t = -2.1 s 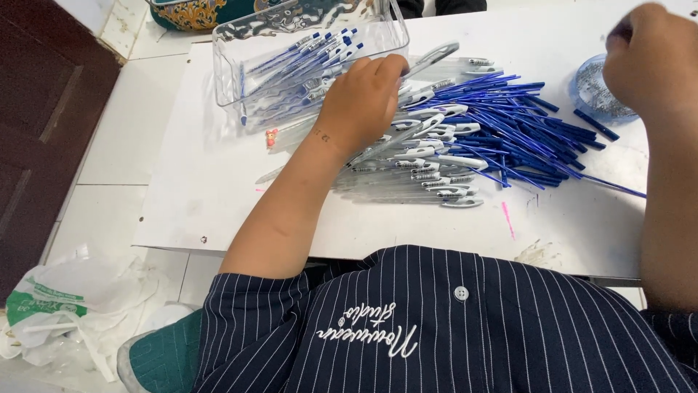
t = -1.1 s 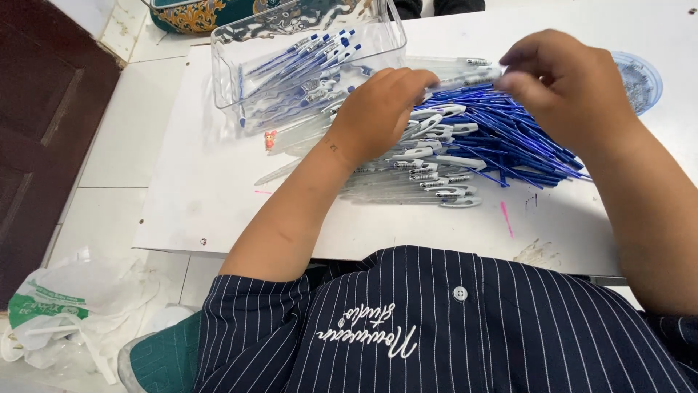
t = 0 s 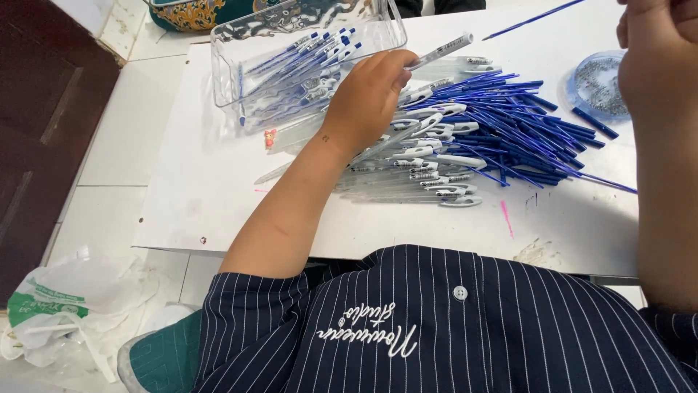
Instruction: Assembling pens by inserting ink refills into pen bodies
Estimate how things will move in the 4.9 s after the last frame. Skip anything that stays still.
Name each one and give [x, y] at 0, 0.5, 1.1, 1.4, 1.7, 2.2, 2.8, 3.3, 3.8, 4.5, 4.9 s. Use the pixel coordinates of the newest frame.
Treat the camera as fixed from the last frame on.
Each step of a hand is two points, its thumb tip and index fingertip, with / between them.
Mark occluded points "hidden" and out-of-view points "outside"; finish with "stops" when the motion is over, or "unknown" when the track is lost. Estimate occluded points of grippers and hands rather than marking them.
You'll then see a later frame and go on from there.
clear pen body with white clip: [430, 57] [439, 65] [440, 74] [438, 74] [434, 56] [445, 69] [450, 79] [453, 81] [450, 73] [375, 19] hidden
thin blue ink refill: [540, 16] [447, 63] [433, 76] [432, 76] [425, 61] hidden hidden hidden hidden hidden hidden
short dark blue pen plunger: [595, 122] [595, 122] [588, 123] [567, 111] [538, 50] [519, 59] [500, 76] [501, 76] [505, 64] hidden hidden
left hand: [404, 75]/[416, 68] [411, 85]/[422, 75] [407, 87]/[412, 84] [406, 88]/[413, 83] [406, 81]/[413, 71] [416, 86]/[425, 74] [415, 90]/[430, 78] [416, 91]/[430, 82] [421, 89]/[431, 74] [349, 37]/[361, 20] [377, 88]/[365, 89]
right hand: outside/[623, 14] [535, 64]/[530, 32] [612, 122]/[616, 132] [585, 117]/[594, 128] [547, 69]/[549, 59] [523, 63]/[521, 54] [511, 78]/[502, 74] [512, 75]/[505, 75] [521, 61]/[518, 58] [538, 43]/[538, 30] [579, 19]/[579, 23]

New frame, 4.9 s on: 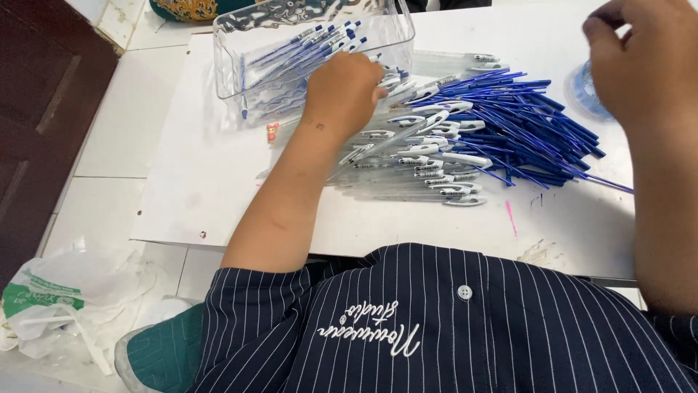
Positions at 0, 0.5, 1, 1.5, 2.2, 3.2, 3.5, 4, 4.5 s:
clear pen body with white clip: [412, 93] [416, 89] [417, 84] [417, 84] [418, 86] [447, 94] [455, 100] [458, 102] [427, 62]
left hand: [383, 85]/[371, 86] [345, 100]/[364, 104] [350, 101]/[366, 106] [350, 100]/[365, 102] [349, 101]/[366, 106] [449, 106]/[455, 85] [454, 111]/[463, 93] [457, 116]/[466, 93] [427, 79]/[434, 58]
right hand: [591, 19]/[591, 23] [598, 90]/[621, 100] [615, 74]/[614, 78] [616, 71]/[625, 83] [596, 72]/[614, 71] [512, 77]/[504, 70] [487, 94]/[482, 88] [484, 98]/[482, 92] [503, 93]/[510, 76]

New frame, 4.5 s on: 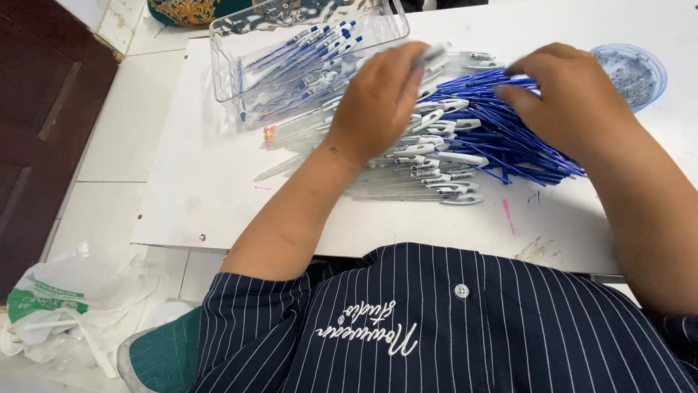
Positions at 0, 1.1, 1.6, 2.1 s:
left hand: [423, 75]/[429, 54] [405, 98]/[455, 67] stops
right hand: [500, 88]/[507, 72] [541, 55]/[514, 54] [545, 53]/[519, 48] [549, 50]/[520, 47]

